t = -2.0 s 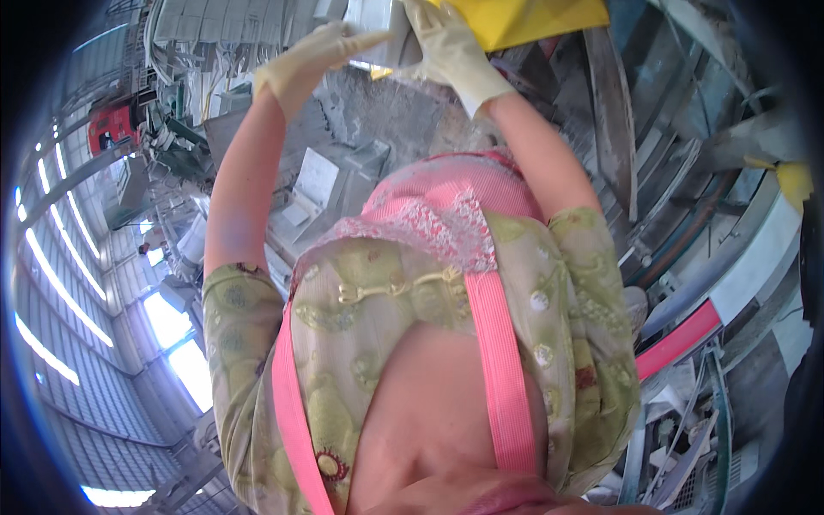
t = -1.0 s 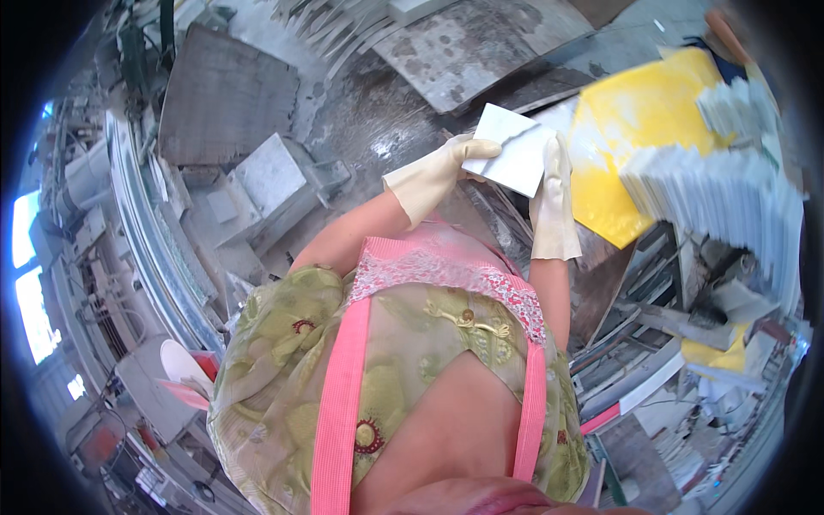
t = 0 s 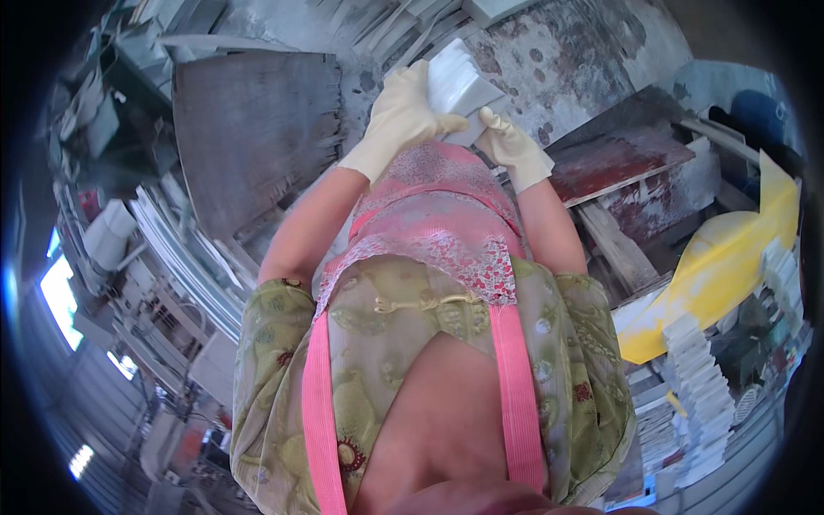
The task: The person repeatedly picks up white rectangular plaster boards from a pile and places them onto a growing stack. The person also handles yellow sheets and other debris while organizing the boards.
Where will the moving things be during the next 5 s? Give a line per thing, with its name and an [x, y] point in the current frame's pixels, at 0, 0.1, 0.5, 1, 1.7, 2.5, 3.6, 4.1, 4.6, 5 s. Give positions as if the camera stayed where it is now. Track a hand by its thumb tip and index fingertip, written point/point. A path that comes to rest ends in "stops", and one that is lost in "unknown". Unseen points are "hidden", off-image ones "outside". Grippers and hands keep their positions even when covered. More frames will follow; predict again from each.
stack of white marble tiles with a dark vein: [461, 88] [464, 67] [486, 45] [479, 26] [476, 11] stops
left hand: [459, 123]/[426, 76] [457, 108]/[431, 54] [455, 60]/[480, 37] [458, 27]/[478, 20] [452, 37]/[465, 13] [464, 24]/[455, 21] [428, 47]/[428, 56] [416, 55]/[416, 62] [421, 54]/[421, 63] [435, 47]/[437, 52]
right hand: [481, 109]/[458, 92] [480, 99]/[460, 82] [504, 69]/[480, 70] [456, 49]/[459, 45] [504, 40]/[502, 46] [483, 28]/[485, 17] [487, 24]/[496, 33] [473, 24]/[485, 20] [476, 19]/[502, 20] [477, 29]/[482, 34]

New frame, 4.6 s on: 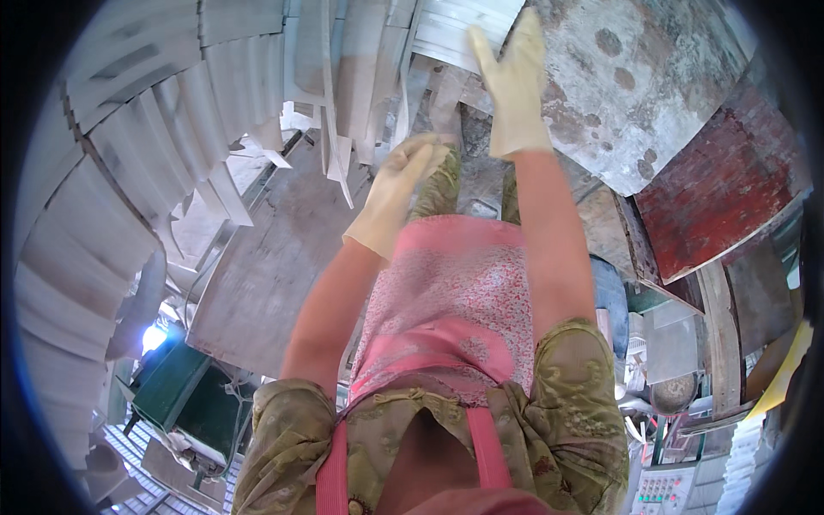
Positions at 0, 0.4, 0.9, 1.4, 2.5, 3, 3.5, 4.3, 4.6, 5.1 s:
left hand: [426, 146]/[434, 139] [441, 125]/[447, 113] [428, 131]/[436, 126] [423, 146]/[426, 138] [288, 349]/[309, 319] [300, 337]/[315, 284] [329, 378]/[346, 329] [486, 345]/[520, 320] [501, 171]/[506, 157] [449, 90]/[438, 73]
right hand: [478, 31]/[525, 3] [494, 59]/[502, 44] [481, 58]/[506, 46] [479, 45]/[487, 34] [562, 33]/[545, 12] [542, 50]/[535, 37] [513, 39]/[513, 35] [646, 216]/[627, 207] [588, 196]/[570, 191] [483, 28]/outside

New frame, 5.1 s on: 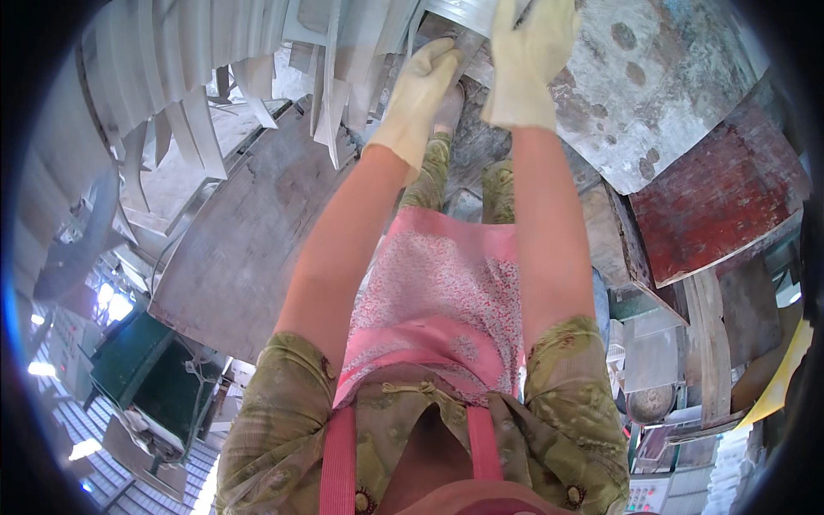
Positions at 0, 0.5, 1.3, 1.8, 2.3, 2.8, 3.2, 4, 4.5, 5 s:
stack of white marble tiles with a dark vein: [463, 13] [471, 14] [480, 15] [496, 28] [519, 56] [462, 46] [448, 52] [452, 45] stops
left hand: [457, 58]/[446, 44] [443, 66]/[448, 62] [480, 42]/outside [467, 2]/outside [496, 27]/[471, 6] [464, 49]/[438, 38] [419, 89]/[399, 72] [418, 60]/[401, 58] [420, 55]/[406, 57] [416, 51]/[406, 55]
right hand: outside [439, 4]/outside [483, 35]/[503, 13] [481, 37]/[498, 27] [509, 82]/[517, 64] [478, 43]/[474, 57] [473, 31]/[470, 43] [506, 38]/[514, 41] [503, 28]/[505, 28] [503, 19]/[506, 17]

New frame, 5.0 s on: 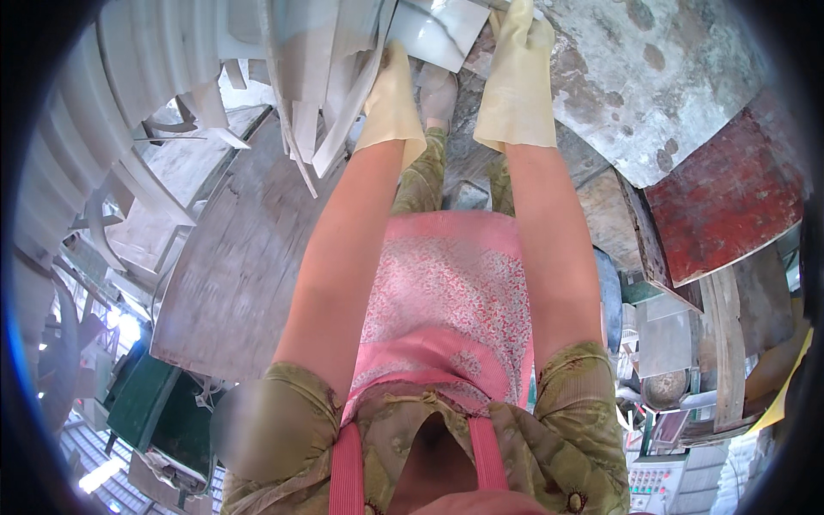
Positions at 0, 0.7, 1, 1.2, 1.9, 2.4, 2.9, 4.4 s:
left hand: [395, 41]/[387, 46] [391, 42]/[392, 47] [384, 34]/[395, 42] [381, 38]/[381, 47] [391, 69]/[392, 58] [399, 74]/[407, 52] [389, 73]/[400, 55] [399, 62]/[404, 40]
right hand: outside outside outside [464, 31]/[501, 17] [475, 29]/[488, 3] [458, 30]/[472, 14] [460, 29]/[467, 15] outside

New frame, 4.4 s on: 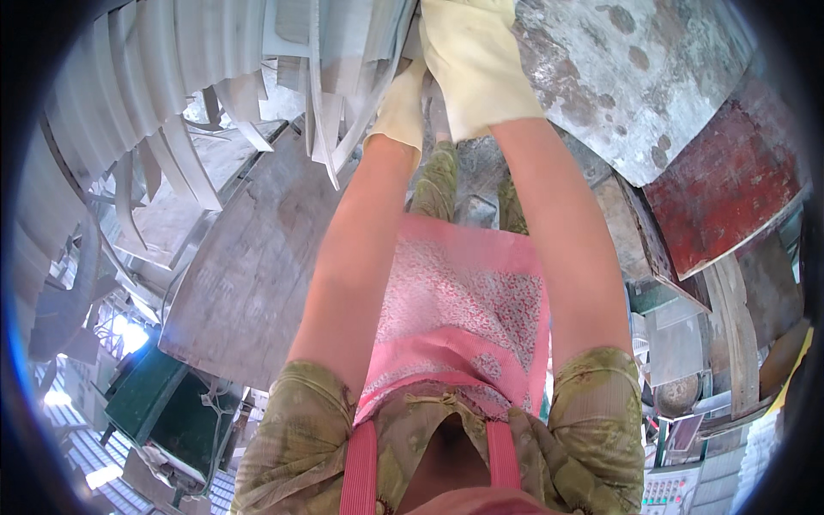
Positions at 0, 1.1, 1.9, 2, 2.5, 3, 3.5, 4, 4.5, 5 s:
small bunch of white square tiles: hidden hidden hidden hidden hidden hidden [673, 397] [687, 400] [689, 417] [730, 427]
left hand: [413, 74]/[416, 55] [421, 90]/[423, 71] [526, 209]/[532, 193] [570, 347]/[569, 298] [643, 424]/[647, 402] [688, 428]/[690, 411] [710, 418]/[713, 402] [702, 418]/[704, 406] [700, 424]/[704, 408] [730, 426]/[737, 411]
right hand: [434, 11]/outside [478, 60]/[501, 42] [586, 306]/[572, 284] [598, 368]/[588, 348] [633, 415]/[635, 402] [655, 394]/[653, 384] [666, 391]/[678, 402] [681, 396]/[692, 403] [689, 411]/[700, 414] [709, 441]/[741, 427]

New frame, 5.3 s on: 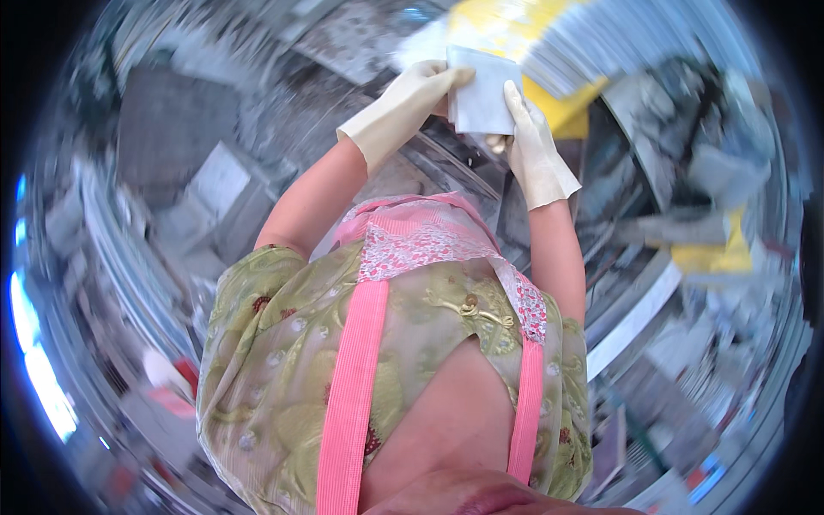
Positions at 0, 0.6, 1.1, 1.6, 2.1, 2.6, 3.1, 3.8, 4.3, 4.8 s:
small bunch of white square tiles: [483, 91] [234, 197] [214, 290] [199, 291] [283, 167] [453, 64] [451, 63] [452, 71] [470, 81] [470, 62]
small bunch of white square tiles: hidden hidden hidden hidden hidden [571, 384] [565, 381] [583, 358] [590, 255] [499, 83]
left hand: [465, 74]/[469, 89] [184, 220]/[217, 203] [190, 327]/[203, 299] [175, 338]/[193, 298] [274, 167]/[284, 150] [463, 58]/[455, 54] [469, 53]/[456, 49] [463, 65]/[457, 54] [481, 74]/[460, 70] [499, 58]/[482, 65]
right hand: [506, 91]/[488, 97] [239, 172]/[251, 198] [207, 267]/[236, 278] [188, 270]/[218, 278] [300, 158]/[313, 179] [553, 369]/[564, 373] [548, 377]/[573, 382] [568, 354]/[598, 355] [598, 265]/[591, 255] [446, 77]/[480, 74]

